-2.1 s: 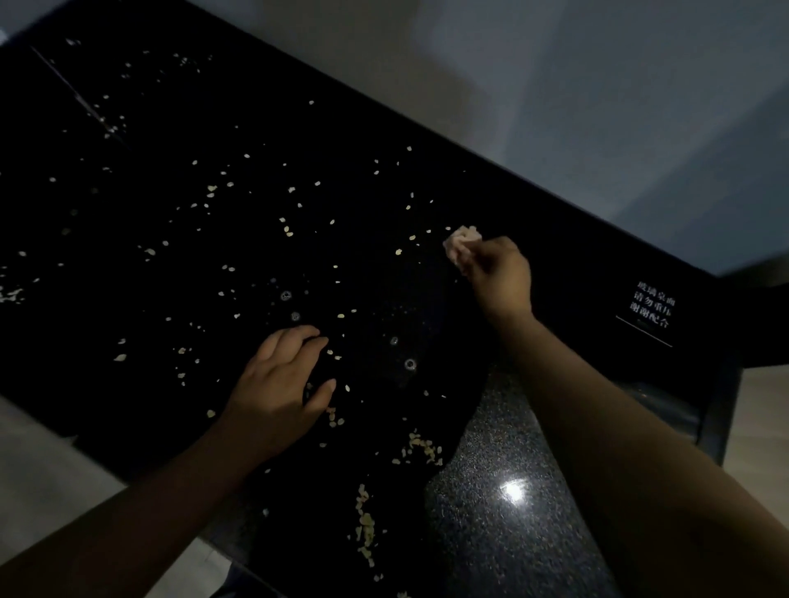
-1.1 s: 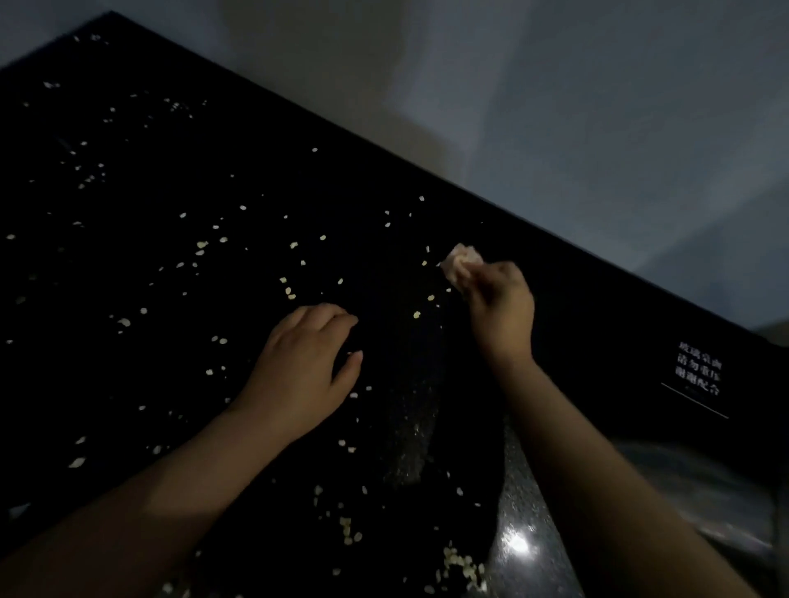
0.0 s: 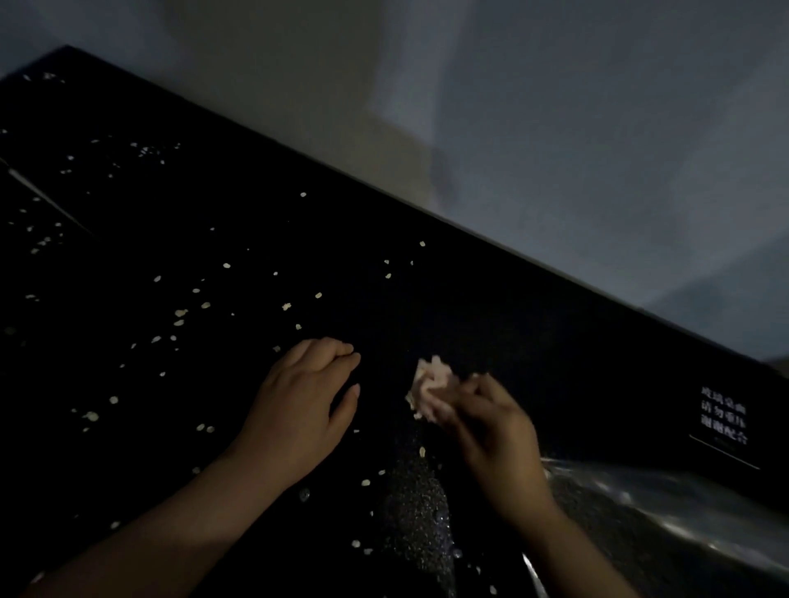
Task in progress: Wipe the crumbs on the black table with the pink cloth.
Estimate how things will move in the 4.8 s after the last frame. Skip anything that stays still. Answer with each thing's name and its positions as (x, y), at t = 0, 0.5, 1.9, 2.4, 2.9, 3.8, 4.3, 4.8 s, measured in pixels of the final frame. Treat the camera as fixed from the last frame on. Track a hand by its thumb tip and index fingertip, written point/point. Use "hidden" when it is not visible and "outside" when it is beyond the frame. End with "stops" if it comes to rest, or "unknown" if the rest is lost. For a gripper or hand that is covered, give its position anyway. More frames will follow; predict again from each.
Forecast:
pink cloth: (432, 386) (423, 214) (408, 216) (368, 350) (459, 312) (326, 230) (316, 213) (277, 218)
left hand: (359, 384)/(358, 361) (363, 397)/(360, 359) (311, 368)/(293, 317) (309, 368)/(293, 318) (313, 371)/(292, 312) (166, 301)/(155, 264) (145, 304)/(157, 274) (159, 299)/(157, 270)
right hand: (437, 411)/(425, 394) (426, 212)/(425, 211) (418, 206)/(410, 205) (385, 357)/(370, 343) (468, 341)/(454, 324) (332, 245)/(326, 239) (322, 196)/(316, 210) (274, 230)/(268, 224)

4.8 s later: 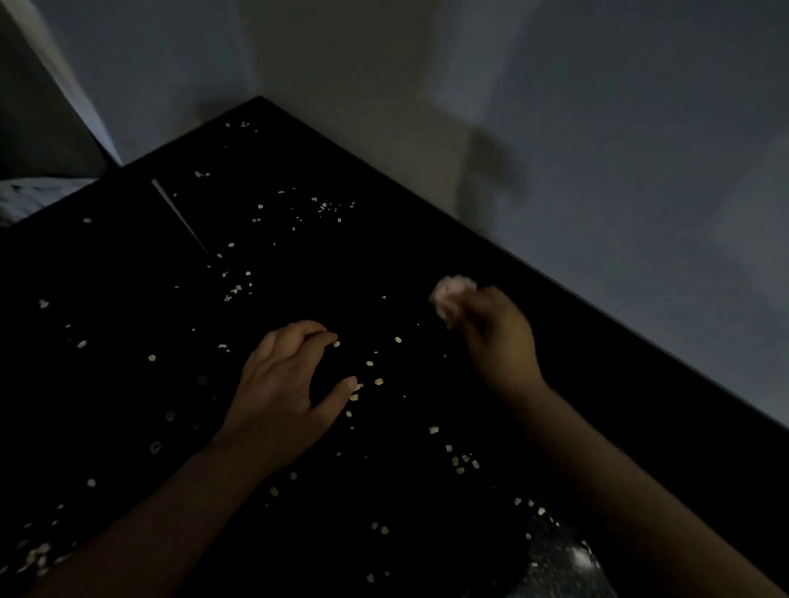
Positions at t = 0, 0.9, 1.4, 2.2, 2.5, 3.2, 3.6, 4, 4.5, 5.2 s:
pink cloth: (452, 297) (432, 385) (473, 257) (377, 366) (420, 218) (361, 346) (383, 236) (374, 259) (375, 173) (320, 238)
left hand: (354, 378)/(338, 337) (358, 384)/(337, 334) (360, 378)/(338, 335) (303, 352)/(306, 329) (299, 352)/(303, 333) (296, 358)/(302, 335) (300, 362)/(302, 331) (238, 312)/(236, 277) (223, 291)/(203, 251) (219, 292)/(205, 251)
right hand: (449, 310)/(439, 300) (431, 409)/(412, 399) (485, 241)/(471, 259) (386, 377)/(369, 364) (421, 202)/(412, 229) (372, 347)/(356, 343) (383, 239)/(376, 245) (376, 249)/(369, 253) (381, 168)/(380, 165) (328, 239)/(319, 240)

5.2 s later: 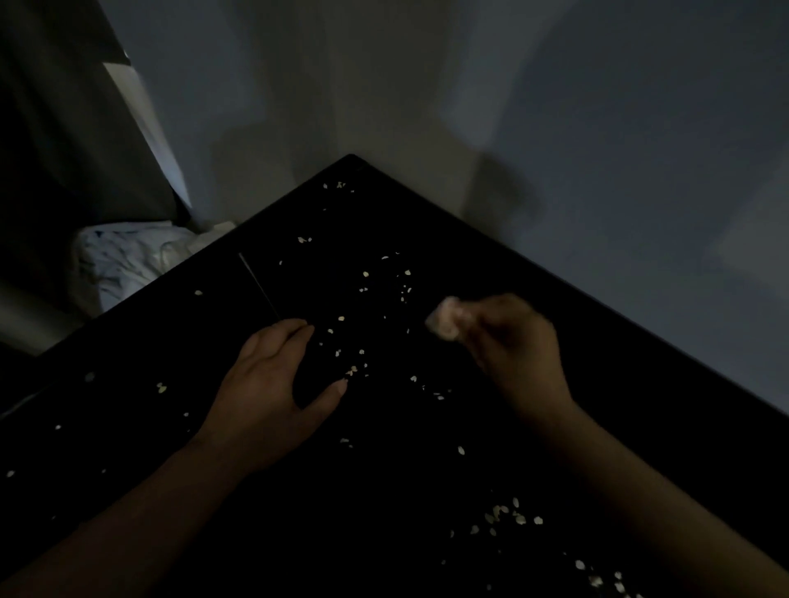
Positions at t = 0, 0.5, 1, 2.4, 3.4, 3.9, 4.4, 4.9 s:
pink cloth: (446, 318) (378, 283) (405, 251) (328, 282) (316, 225) (326, 159) (291, 164) (276, 222)
left hand: (346, 383)/(317, 328) (328, 382)/(314, 333) (298, 365)/(299, 317) (252, 259)/(262, 257) (260, 239)/(268, 225) (257, 232)/(266, 216) (235, 223)/(248, 218) (214, 236)/(226, 231)
right hand: (455, 319)/(444, 321) (378, 285)/(374, 290) (404, 240)/(397, 246) (328, 285)/(324, 284) (321, 228)/(319, 231) (329, 162)/(326, 170) (286, 164)/(289, 168) (286, 222)/(285, 222)

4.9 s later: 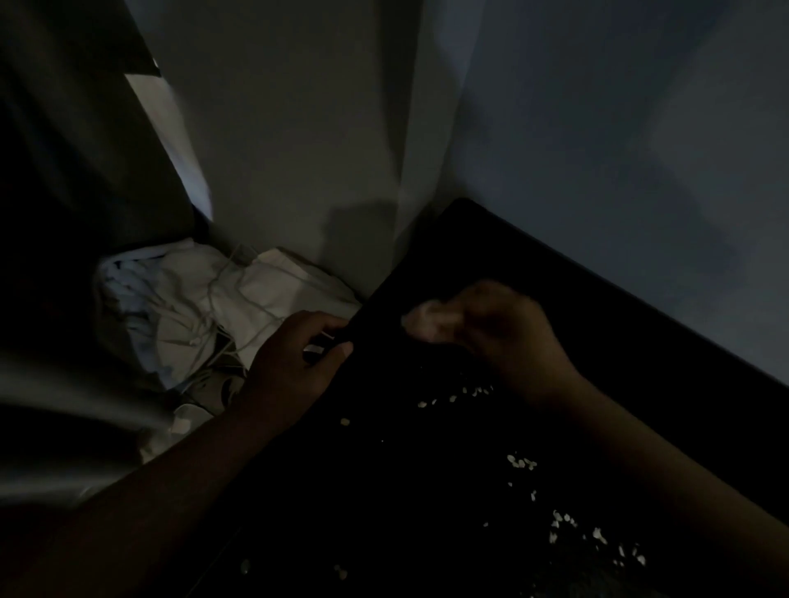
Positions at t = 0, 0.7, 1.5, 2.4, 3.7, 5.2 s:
pink cloth: (428, 322) (446, 354) (424, 337) (318, 350) outside outside
left hand: (349, 342)/(349, 324) (344, 341)/(349, 326) (340, 343)/(345, 331) (236, 464)/(242, 447) outside outside
right hand: (443, 324)/(437, 320) (457, 363)/(447, 350) (429, 337)/(426, 333) (318, 357)/(312, 353) outside outside

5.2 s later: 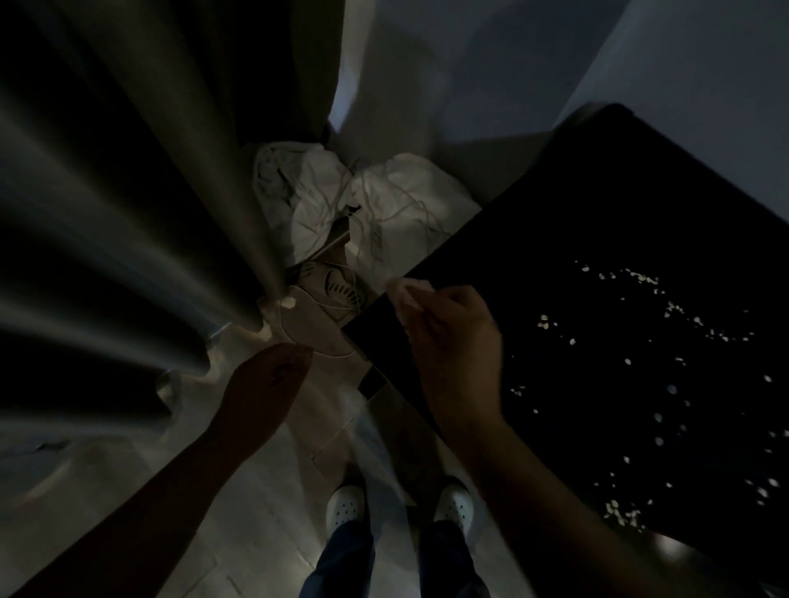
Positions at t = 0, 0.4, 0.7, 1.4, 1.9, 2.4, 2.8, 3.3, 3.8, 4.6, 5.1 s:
pink cloth: (408, 296) (418, 339) (484, 364) (510, 354) (582, 370) (541, 304) (617, 323) (576, 240) (621, 237) (750, 261) (721, 318)
left hand: (303, 358)/(311, 348) (282, 364)/(290, 355) (373, 349)/(375, 334) (422, 367)/(426, 343) (420, 368)/(426, 342) (447, 334)/(437, 327) (526, 277)/(514, 272) (519, 240)/(510, 229) (526, 235)/(521, 229) (624, 262)/(616, 261) (625, 268)/(615, 262)
right hand: (402, 301)/(399, 294) (404, 370)/(410, 354) (474, 379)/(477, 366) (503, 363)/(506, 350) (579, 380)/(581, 367) (527, 317)/(531, 306) (610, 332)/(615, 319) (567, 235)/(565, 236) (615, 235)/(618, 235) (762, 264)/(752, 263) (717, 341)/(721, 321)

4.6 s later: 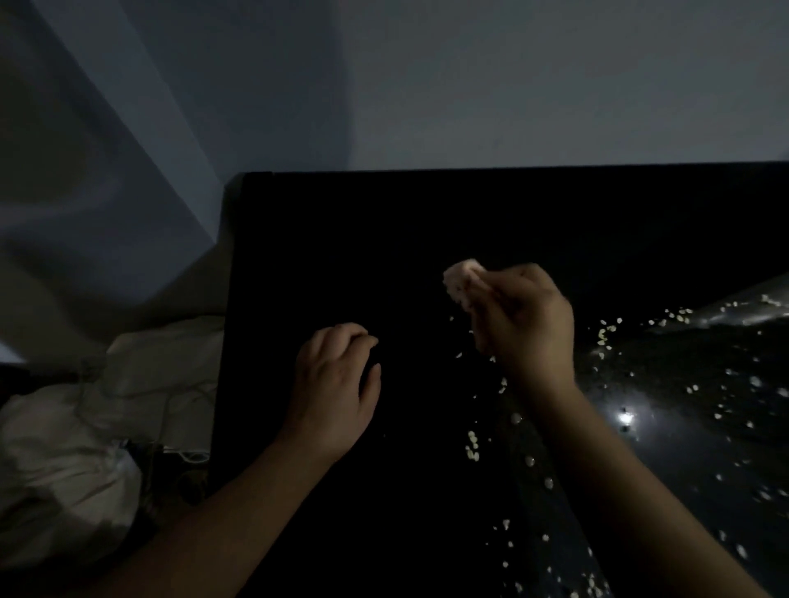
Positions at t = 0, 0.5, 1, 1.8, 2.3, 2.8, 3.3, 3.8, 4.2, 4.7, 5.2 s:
pink cloth: (464, 281) (490, 311) (410, 298) (393, 303) (516, 319) (438, 390) (463, 478) (551, 430) (445, 562) (615, 545) outside
left hand: (381, 363)/(379, 343) (388, 363)/(379, 342) (363, 370)/(372, 341) (317, 355)/(328, 338) (336, 391)/(348, 371) (338, 445)/(344, 408) (348, 475)/(350, 427) (355, 527)/(361, 470) (351, 530)/(359, 481) (369, 564)/(379, 510) (418, 593)/(433, 537)
right hand: (473, 280)/(466, 279) (504, 330)/(492, 316) (402, 300)/(403, 293) (389, 305)/(389, 300) (512, 323)/(515, 314) (429, 408)/(430, 397) (455, 502)/(462, 473) (549, 444)/(551, 423) outside/(437, 571) (615, 582)/(622, 538) outside

